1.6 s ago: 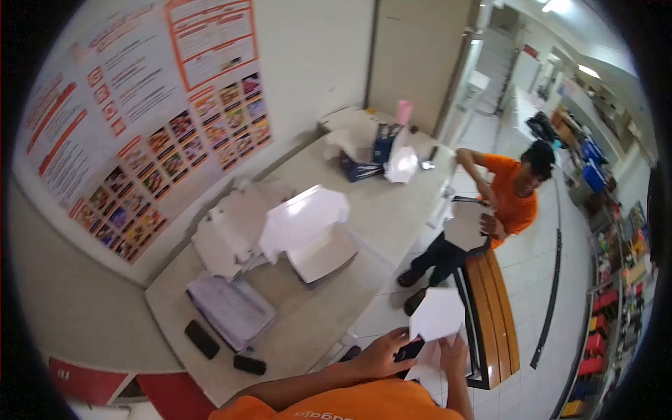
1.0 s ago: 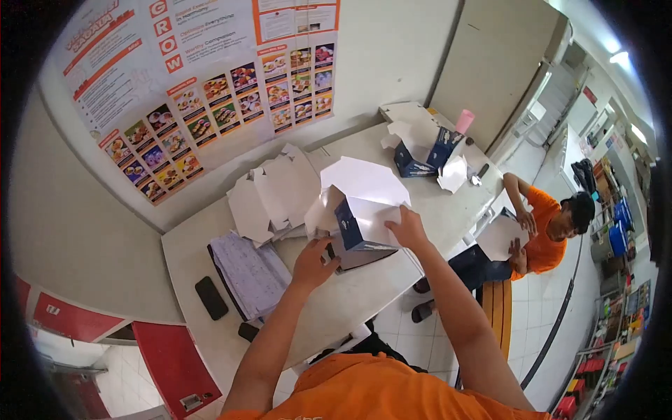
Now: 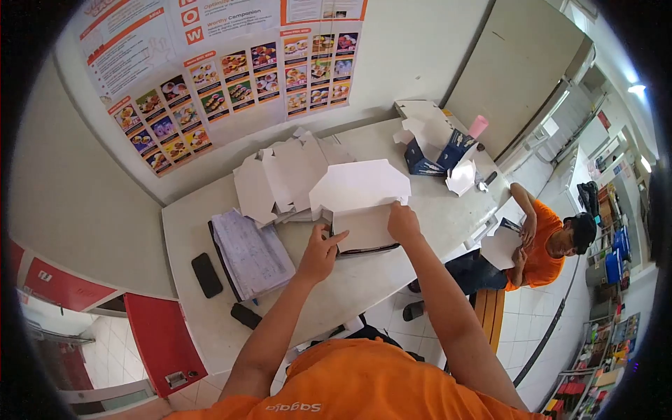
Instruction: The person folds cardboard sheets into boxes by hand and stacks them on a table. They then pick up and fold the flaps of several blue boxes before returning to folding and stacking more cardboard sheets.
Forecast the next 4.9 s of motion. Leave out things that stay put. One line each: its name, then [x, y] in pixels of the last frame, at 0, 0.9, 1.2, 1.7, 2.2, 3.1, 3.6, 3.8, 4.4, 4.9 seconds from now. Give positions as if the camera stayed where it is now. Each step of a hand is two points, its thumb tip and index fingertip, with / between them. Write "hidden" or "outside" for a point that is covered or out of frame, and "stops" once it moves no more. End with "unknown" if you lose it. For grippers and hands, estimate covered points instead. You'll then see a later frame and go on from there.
navy and white folded box: [425, 149] [429, 129] [381, 190] [422, 210] [369, 200] [365, 208] [356, 215] stops
navy and white folded box: hidden [413, 154] [421, 178] [421, 178] [421, 178] [421, 178] [421, 178] [422, 169] [425, 170] [452, 153]
left hand: [336, 243]/[346, 231] [352, 223]/[334, 196] [395, 254]/[366, 204] [360, 248]/[343, 217] [338, 238]/[334, 217] [341, 235]/[345, 224] [332, 248]/[331, 233] [336, 248]/[333, 229] [334, 247]/[331, 228] [334, 245]/[331, 220]
right hand: [392, 212]/[397, 206] [422, 148]/[427, 142] [407, 245]/[407, 235] [416, 222]/[433, 205] [391, 212]/[402, 195] [394, 213]/[398, 205] [382, 200]/[379, 204] [395, 194]/[395, 199] [414, 184]/[399, 187] [441, 172]/[441, 171]

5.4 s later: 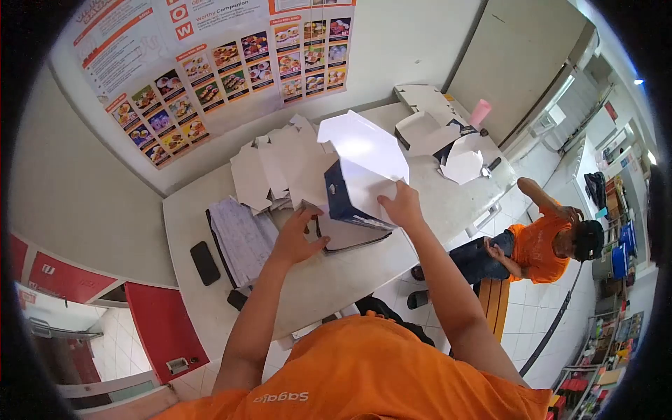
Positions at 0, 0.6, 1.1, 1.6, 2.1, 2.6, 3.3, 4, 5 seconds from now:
navy and white folded box: [362, 178] [348, 197] [349, 200] [349, 200] [349, 200] [349, 200] hidden hidden hidden
navy and white folded box: [428, 133] [428, 133] [428, 133] [427, 129] [403, 172] [414, 259] [350, 194] [348, 202] [400, 197]
stack of nested navy boxes: [354, 241] [354, 241] [354, 241] [354, 241] [354, 241] [354, 241] [354, 241] [354, 241] [397, 228]
left hand: [326, 236]/[319, 211] [323, 239]/[318, 209] [323, 236]/[328, 227] [334, 225]/[320, 202] [342, 214]/[319, 177] [386, 299]/[386, 258] [319, 232]/[312, 209] [321, 238]/[327, 226] [304, 186]/[304, 170]
right hand: [380, 194]/[392, 184] [385, 197]/[389, 189] [381, 201]/[387, 195] [428, 139]/[436, 147] [460, 161]/[458, 145] [411, 225]/[414, 216] [382, 196]/[388, 184] [383, 194]/[385, 189] [428, 202]/[433, 195]

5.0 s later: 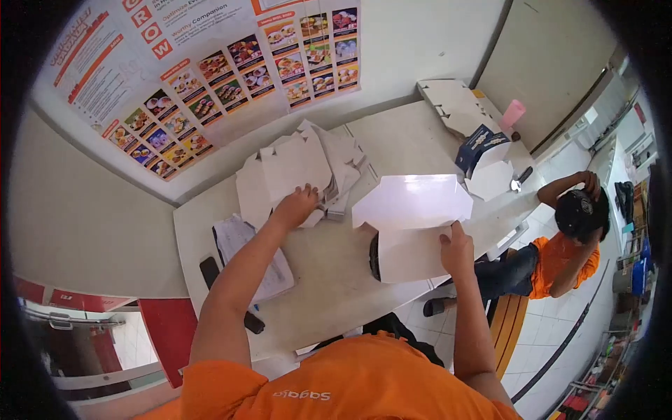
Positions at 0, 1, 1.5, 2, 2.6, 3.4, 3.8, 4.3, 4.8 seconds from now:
navy and white folded box: [412, 231] [397, 219] stops
stack of nested navy boxes: [407, 260] [392, 264] stops
navy and white cardboard box blank: [286, 176] [303, 299] [329, 310] outside outside outside outside outside outside
left hand: [311, 205]/[312, 187] [304, 328]/[300, 320] [308, 319]/[315, 306] outside outside outside outside outside outside
right hand: [445, 234]/[452, 226] [454, 319]/[460, 313] [409, 405]/[414, 401] outside outside outside outside outside outside

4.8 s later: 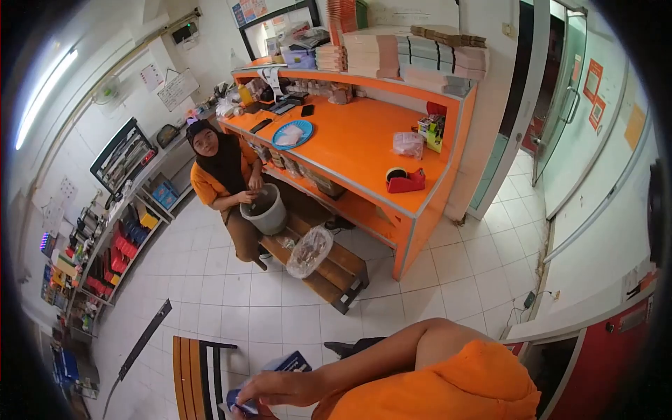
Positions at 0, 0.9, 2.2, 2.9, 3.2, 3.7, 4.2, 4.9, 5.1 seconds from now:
navy and white cardboard box blank: [268, 383] [248, 411] outside [236, 406] [236, 411] [227, 416] outside outside [267, 417]
left hand: [236, 408]/[239, 393] [252, 419]/[251, 412] outside/[241, 413] outside/[232, 403] outside/[239, 407] outside/[236, 414] outside outside outside/[278, 418]
right hand: [265, 407]/[247, 405] [266, 406]/[242, 391] [298, 419]/[267, 411] [264, 415]/[232, 394] [260, 409]/[240, 399] [252, 408]/[246, 406] [262, 383]/[263, 375] [242, 410]/[238, 404] [249, 407]/[251, 399]

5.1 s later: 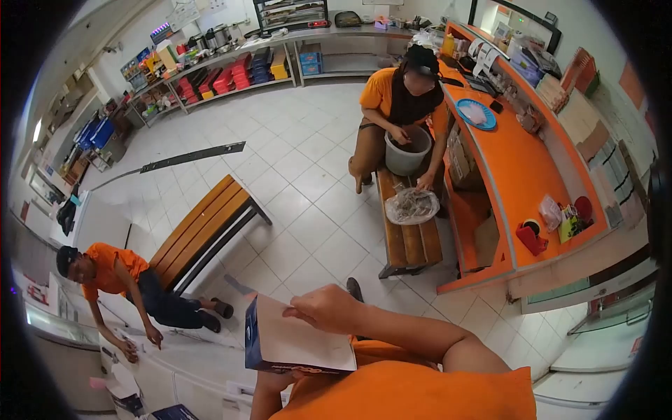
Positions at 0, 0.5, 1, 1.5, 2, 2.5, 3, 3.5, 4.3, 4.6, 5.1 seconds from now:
navy and white cardboard box blank: [297, 336] [307, 299] [192, 286] [144, 409] outside outside stops
bunch of flat cardboard sheets: outside outside outside outside outside outside outside outside outside outside [153, 405]
left hand: [305, 371]/[294, 337] [309, 324]/[261, 292] outside outside outside outside outside outside outside outside outside
right hand: [291, 315]/[300, 309] [292, 288]/[290, 285] [192, 293]/[193, 310] [146, 415]/[139, 408] outside outside outside [150, 415]/[146, 411] outside outside [146, 358]/[145, 361]

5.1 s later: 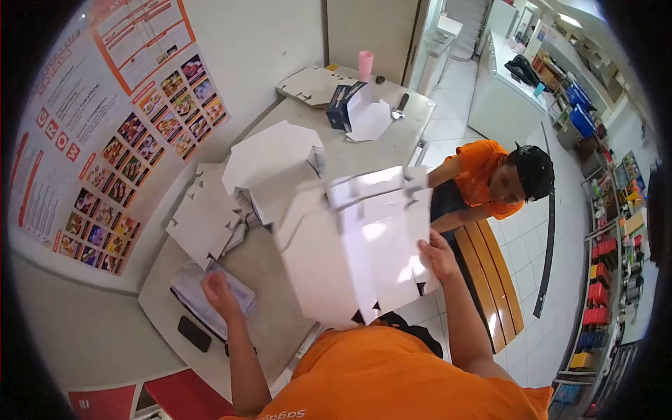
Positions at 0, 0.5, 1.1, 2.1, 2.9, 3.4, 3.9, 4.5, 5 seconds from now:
bunch of flat cardboard sheets: [359, 245] [411, 197] [371, 154] stops
navy and white cardboard box blank: [205, 215] [205, 214] [216, 226] [159, 248] [251, 335] [246, 339] [222, 336] [236, 329] [310, 325]
left hand: [218, 272]/[214, 271] [233, 247]/[218, 226] [226, 247]/[220, 251] [160, 265]/[148, 248] [263, 337]/[267, 328] [243, 339]/[258, 328] [237, 331]/[247, 323] [248, 333]/[257, 324] [304, 316]/[314, 307]
right hand: [418, 240]/[413, 228] [436, 224]/[437, 219] [398, 231]/[403, 224] [341, 308]/[341, 291] [281, 343]/[263, 329] [274, 351]/[261, 347] [254, 337]/[241, 320] [278, 348]/[259, 335] [330, 348]/[325, 328]

